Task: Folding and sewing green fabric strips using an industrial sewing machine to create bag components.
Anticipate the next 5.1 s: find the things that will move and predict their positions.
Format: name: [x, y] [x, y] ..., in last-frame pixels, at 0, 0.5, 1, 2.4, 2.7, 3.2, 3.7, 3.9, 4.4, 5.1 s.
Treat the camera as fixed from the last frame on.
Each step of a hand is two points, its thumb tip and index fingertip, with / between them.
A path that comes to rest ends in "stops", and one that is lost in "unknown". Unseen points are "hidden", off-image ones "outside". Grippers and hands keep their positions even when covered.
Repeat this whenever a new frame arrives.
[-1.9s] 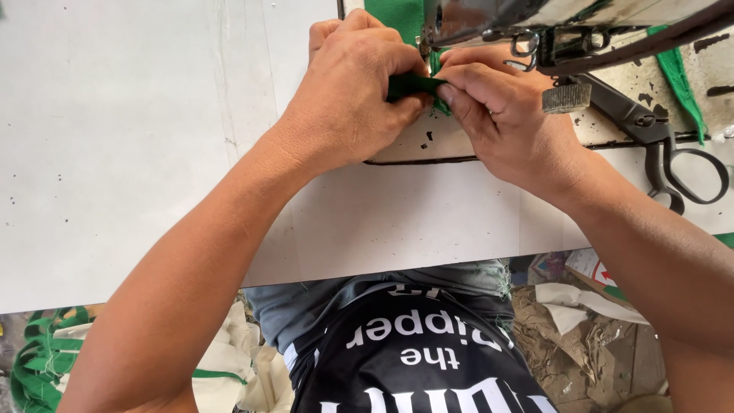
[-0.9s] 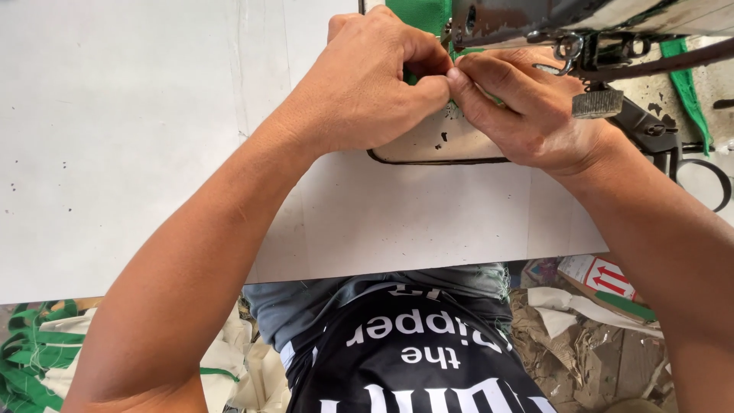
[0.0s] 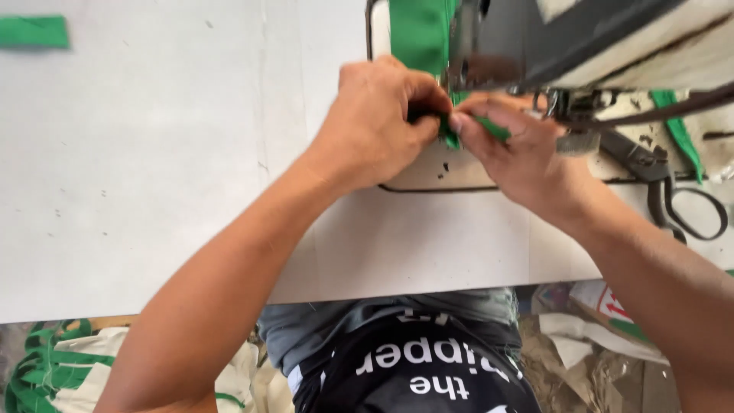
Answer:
left hand: [429, 114]/[448, 116] [424, 118]/[439, 113] [406, 119]/[427, 112] [422, 120]/[430, 125] [419, 122]/[425, 130] [423, 118]/[434, 124] [421, 123]/[429, 122] [421, 124]/[431, 124] [428, 113]/[453, 113] [448, 105]/[435, 128]
right hand: [457, 117]/[459, 121] [457, 116]/[458, 116] [456, 112]/[456, 109] [442, 126]/[445, 127] [445, 123]/[455, 122] [455, 118]/[455, 117] [462, 122]/[462, 120] [461, 124]/[462, 125] [461, 121]/[461, 100] [460, 120]/[455, 109]

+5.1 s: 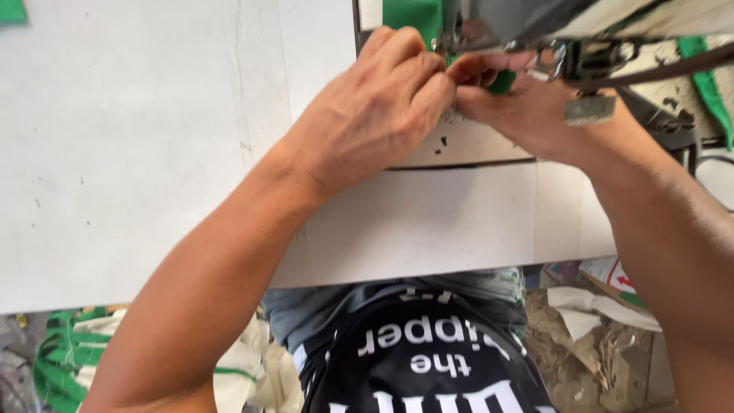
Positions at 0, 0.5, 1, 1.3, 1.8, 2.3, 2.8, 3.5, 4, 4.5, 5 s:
green fabric zipper panel: [424, 18] [420, 23] [419, 24] [418, 8] [419, 28] [420, 48] [419, 52] [417, 53] [416, 22] stops
left hand: [438, 78]/[424, 104] [400, 90]/[436, 87] [415, 93]/[426, 107] [414, 109]/[409, 118] [417, 107]/[398, 143] [418, 130]/[406, 147] [410, 120]/[406, 141] [411, 112]/[407, 143] [393, 98]/[407, 108] [420, 83]/[423, 94] [404, 87]/[436, 84]
right hand: [456, 95]/[451, 82] [453, 101]/[464, 99] [459, 102]/[462, 97] [457, 111]/[456, 97] [444, 106]/[468, 114] [482, 127]/[453, 115] [462, 129]/[447, 114] [472, 127]/[448, 126] [445, 117]/[439, 108] [454, 112]/[442, 83] [457, 96]/[449, 85]

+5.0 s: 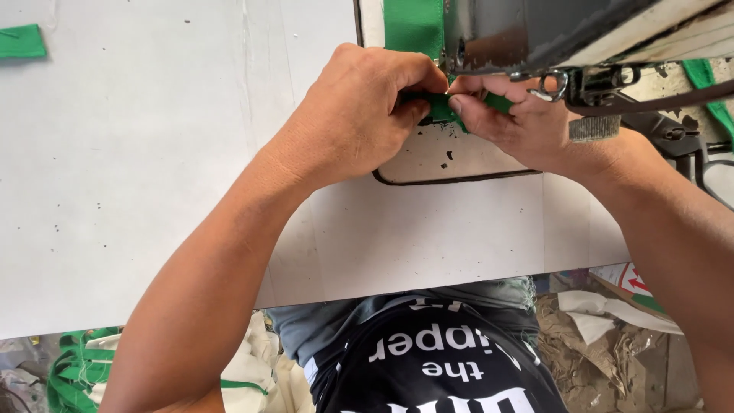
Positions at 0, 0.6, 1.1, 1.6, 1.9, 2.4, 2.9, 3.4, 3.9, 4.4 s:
green fabric zipper panel: [424, 31] [423, 26] [426, 27] [430, 22] [438, 22] [434, 15] [434, 15] [429, 33] [427, 22] [432, 16]
left hand: [413, 98]/[445, 94] [429, 114]/[438, 93] [426, 111]/[444, 96] [421, 110]/[433, 90] [419, 111]/[434, 77] [439, 109]/[436, 64] [428, 100]/[432, 67] [435, 105]/[437, 109] [433, 92]/[425, 104] [431, 102]/[427, 104]
right hand: [464, 104]/[455, 92] [466, 107]/[456, 92] [470, 103]/[467, 90] [464, 103]/[459, 87] [471, 81]/[466, 86] [471, 100]/[452, 94] [462, 107]/[460, 84] [460, 107]/[461, 102] [474, 119]/[471, 103] [458, 120]/[450, 116]

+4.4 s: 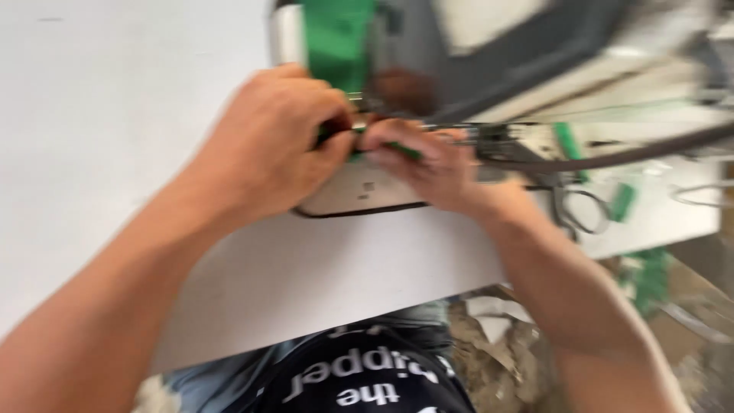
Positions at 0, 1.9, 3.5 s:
green fabric zipper panel: [344, 55] [336, 57] [343, 90]
left hand: [346, 138]/[342, 139] [340, 127]/[361, 142] [344, 169]/[336, 194]
right hand: [373, 154]/[366, 150] [374, 140]/[363, 129] [402, 171]/[391, 146]

